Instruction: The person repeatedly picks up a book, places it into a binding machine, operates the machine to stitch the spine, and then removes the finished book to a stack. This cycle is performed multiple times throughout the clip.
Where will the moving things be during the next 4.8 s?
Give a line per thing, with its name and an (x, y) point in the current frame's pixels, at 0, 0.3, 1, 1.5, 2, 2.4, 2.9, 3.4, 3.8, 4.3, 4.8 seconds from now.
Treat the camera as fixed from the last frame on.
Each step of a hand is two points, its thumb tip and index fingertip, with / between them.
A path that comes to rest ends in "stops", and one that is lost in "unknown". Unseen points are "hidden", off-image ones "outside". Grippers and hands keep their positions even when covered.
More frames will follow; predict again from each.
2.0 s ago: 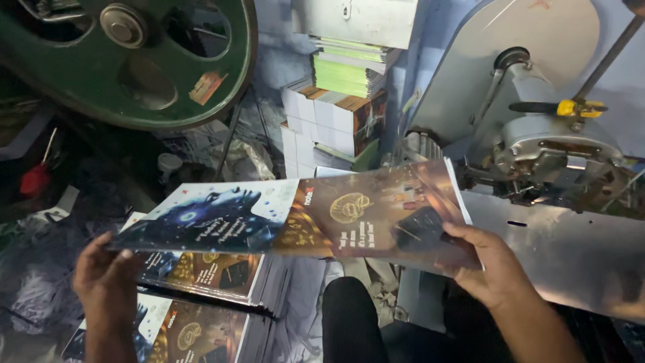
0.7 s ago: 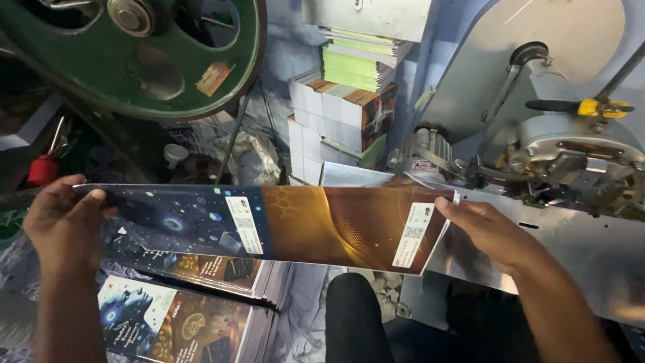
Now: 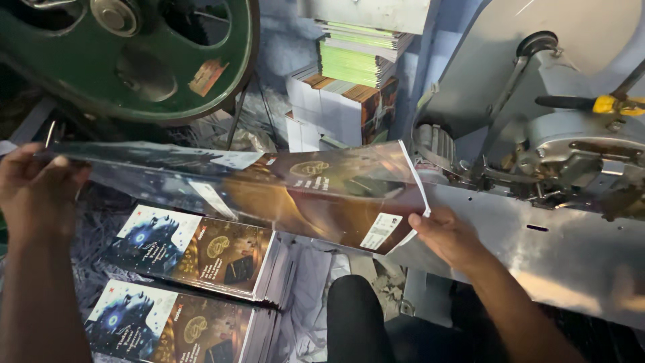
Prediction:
long blue and brown glossy book: (237, 194) (262, 185) (336, 210) (377, 219) (405, 223) (411, 227) (414, 230) (437, 236) (460, 241) (462, 242) (492, 247)
left hand: (65, 165)/(44, 155) (112, 135)/(97, 123) (237, 156)/(233, 145) (279, 161)/(276, 150) (302, 167)/(302, 155) (306, 171)/(306, 158) (308, 174)/(307, 162) (329, 179)/(326, 165) (344, 185)/(342, 168) (348, 186)/(347, 170) (371, 188)/(369, 172)
right hand: (416, 217)/(396, 215) (417, 203)/(398, 199) (466, 208)/(462, 213) (515, 217)/(518, 231) (549, 221)/(575, 229) (559, 231)/(572, 205) (562, 236)/(576, 209) (591, 240)/(606, 220) (621, 245)/(634, 218) (616, 244)/(641, 218) (576, 232)/(588, 208)

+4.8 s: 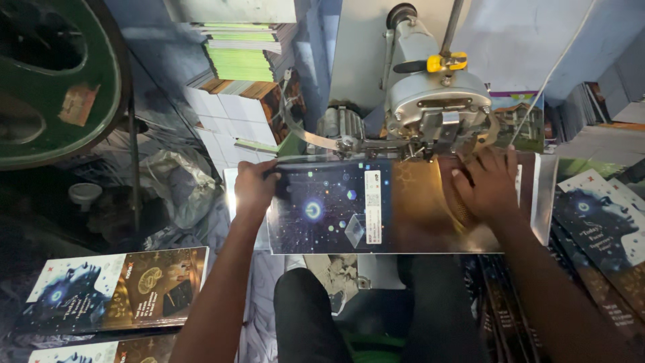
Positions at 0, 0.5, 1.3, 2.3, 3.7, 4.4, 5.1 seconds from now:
long blue and brown glossy book: (393, 206) (404, 206) (445, 206) (487, 205) (520, 205) (534, 204) (552, 209)
left hand: (277, 176)/(272, 160) (287, 175)/(282, 160) (316, 183)/(319, 175) (354, 197)/(358, 177) (385, 205)/(389, 177) (389, 206)/(397, 178) (390, 211)/(398, 180)
right hand: (455, 175)/(462, 151) (466, 175)/(474, 156) (448, 181)/(449, 157) (445, 180)/(456, 152) (448, 182)/(453, 155) (458, 181)/(468, 161) (528, 190)/(514, 149)

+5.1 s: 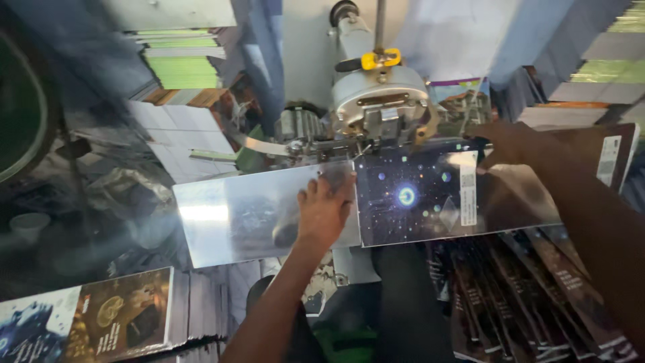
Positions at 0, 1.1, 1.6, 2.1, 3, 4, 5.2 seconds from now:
long blue and brown glossy book: (494, 186) (625, 225) outside (620, 207) (562, 222) (562, 222) hidden
left hand: (349, 205)/(353, 174) (353, 207)/(356, 173) (354, 206)/(356, 171) (356, 205)/(359, 172) (354, 208)/(356, 175) (272, 206)/(272, 194) (142, 304)/(138, 298)
right hand: (476, 169)/(461, 132) (612, 204)/(628, 194) outside (581, 202)/(590, 178) (478, 182)/(482, 149) (300, 201)/(287, 178) (253, 201)/(240, 173)

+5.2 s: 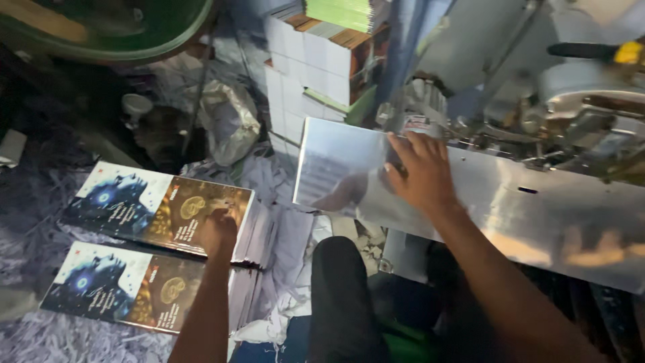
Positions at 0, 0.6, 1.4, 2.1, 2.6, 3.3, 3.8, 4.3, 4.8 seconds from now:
long blue and brown glossy book: (161, 207) (161, 207) (159, 207) (184, 202) (187, 206) (207, 211) (226, 205) (236, 204) (247, 202)
left hand: (228, 217)/(225, 210) (225, 240)/(192, 247) (221, 235)/(213, 237) (240, 226)/(236, 224) (252, 238)/(251, 228) (240, 203)/(222, 172) (269, 177)/(263, 160) (276, 170)/(266, 165) (282, 166)/(269, 158)
right hand: (388, 168)/(391, 134) (388, 167)/(391, 134) (389, 168)/(392, 134) (297, 215)/(306, 185) (252, 203)/(251, 196) (279, 203)/(278, 185) (292, 199)/(292, 180) (304, 190)/(306, 177) (335, 183)/(334, 174)

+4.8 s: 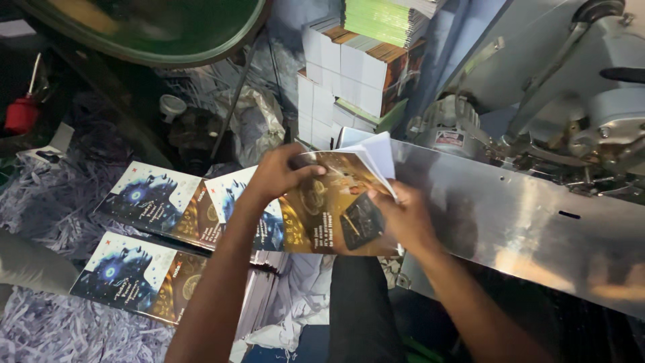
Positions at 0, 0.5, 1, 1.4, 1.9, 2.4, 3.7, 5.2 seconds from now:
long blue and brown glossy book: (285, 207) (301, 197) (307, 193) (306, 182) (286, 175) (278, 170) (233, 159) (318, 165)
left hand: (320, 174)/(306, 164) (257, 157)/(241, 157) (203, 169)/(181, 156) (180, 198)/(194, 205) (98, 217)/(100, 183) (88, 192)/(75, 176) (24, 121)/(4, 102) (207, 97)/(205, 80)
right hand: (372, 194)/(370, 185) (427, 179)/(419, 168) (444, 176)/(436, 166) (443, 170)/(436, 164) (436, 164)/(424, 164) (437, 175)/(433, 148) (439, 149)/(421, 140) (463, 184)/(459, 185)

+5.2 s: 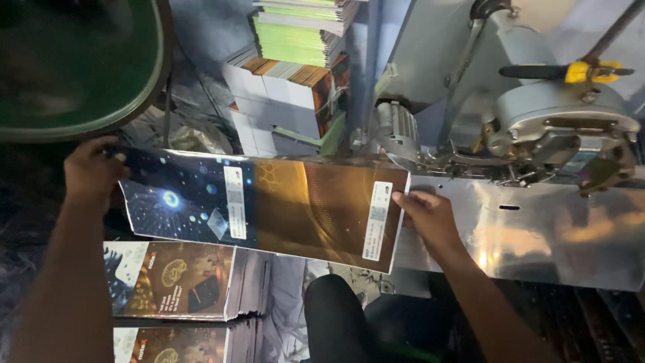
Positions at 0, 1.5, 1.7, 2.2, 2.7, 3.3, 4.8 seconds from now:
long blue and brown glossy book: (256, 207) (354, 220) (364, 218) (384, 221) (391, 222) (392, 223) (381, 223)
left hand: (125, 160)/(118, 142) (234, 169)/(235, 152) (243, 168)/(244, 151) (259, 173)/(261, 157) (264, 174)/(265, 157) (265, 177)/(267, 158) (255, 174)/(254, 156)
right hand: (398, 196)/(397, 195) (507, 206)/(501, 206) (518, 208)/(512, 209) (539, 208)/(552, 204) (541, 215)/(549, 184) (544, 217)/(553, 184) (534, 220)/(548, 186)

